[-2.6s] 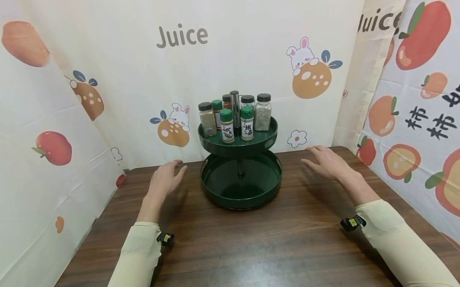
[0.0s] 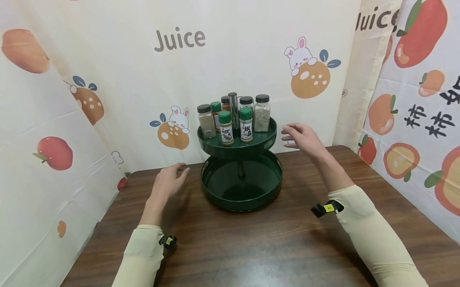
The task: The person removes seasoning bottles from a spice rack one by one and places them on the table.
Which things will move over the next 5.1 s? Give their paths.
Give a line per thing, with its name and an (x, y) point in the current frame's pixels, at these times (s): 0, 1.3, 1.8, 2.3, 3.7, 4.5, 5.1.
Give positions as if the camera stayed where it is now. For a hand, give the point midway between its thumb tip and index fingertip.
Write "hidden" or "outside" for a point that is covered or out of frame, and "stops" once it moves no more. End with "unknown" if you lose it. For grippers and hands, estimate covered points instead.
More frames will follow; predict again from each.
left hand: (185, 167) (190, 171) (192, 172) (190, 168) (190, 157) (191, 146) (210, 126)
right hand: (285, 126) (272, 126) stops

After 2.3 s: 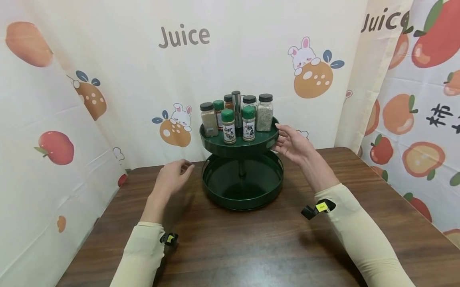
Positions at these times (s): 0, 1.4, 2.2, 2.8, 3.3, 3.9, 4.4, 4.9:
left hand: (191, 166) (191, 155) (193, 144) (212, 124) (223, 116) (229, 112) (232, 116) (233, 118)

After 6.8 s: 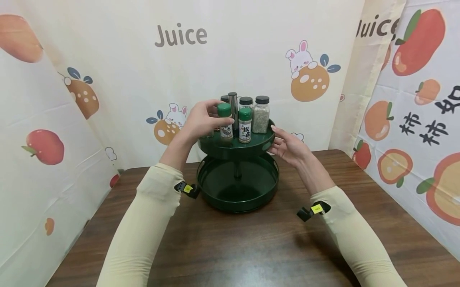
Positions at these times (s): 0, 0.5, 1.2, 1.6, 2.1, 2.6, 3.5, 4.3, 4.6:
green-capped seasoning bottle with tan powder: (226, 121) (225, 116) (232, 123) (238, 132) (244, 144) (249, 158) (263, 181) (277, 196) (277, 198)
left hand: (230, 112) (229, 106) (238, 115) (243, 122) (249, 136) (255, 151) (270, 176) (284, 194) (284, 196)

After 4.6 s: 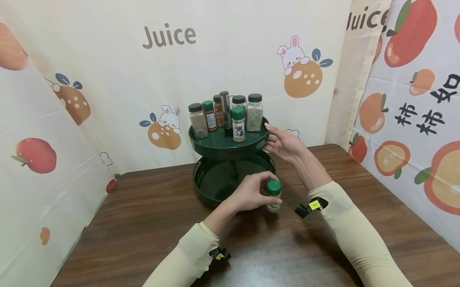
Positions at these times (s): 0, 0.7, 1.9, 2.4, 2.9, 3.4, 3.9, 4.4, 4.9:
green-capped seasoning bottle with tan powder: (273, 196) (276, 204) stops
left hand: (281, 194) (283, 203) (282, 205) (282, 196) (274, 180) (268, 175) (266, 174) stops

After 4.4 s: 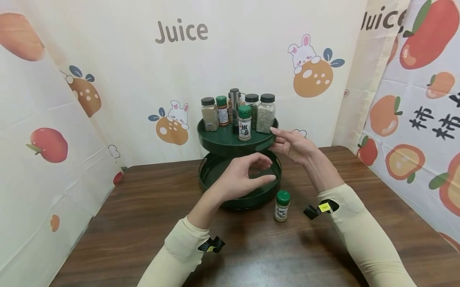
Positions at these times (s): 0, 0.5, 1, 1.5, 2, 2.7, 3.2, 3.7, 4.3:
left hand: (273, 171) (273, 172) (272, 171) (273, 171) (270, 168) (248, 122) (245, 110) stops

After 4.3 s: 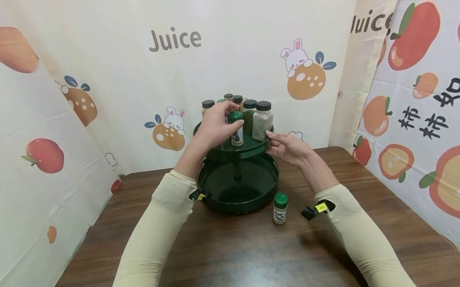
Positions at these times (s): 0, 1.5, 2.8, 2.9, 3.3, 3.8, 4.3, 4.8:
left hand: (241, 114) (241, 128) (241, 125) (240, 124) (238, 119) (236, 119) (240, 120) (244, 130)

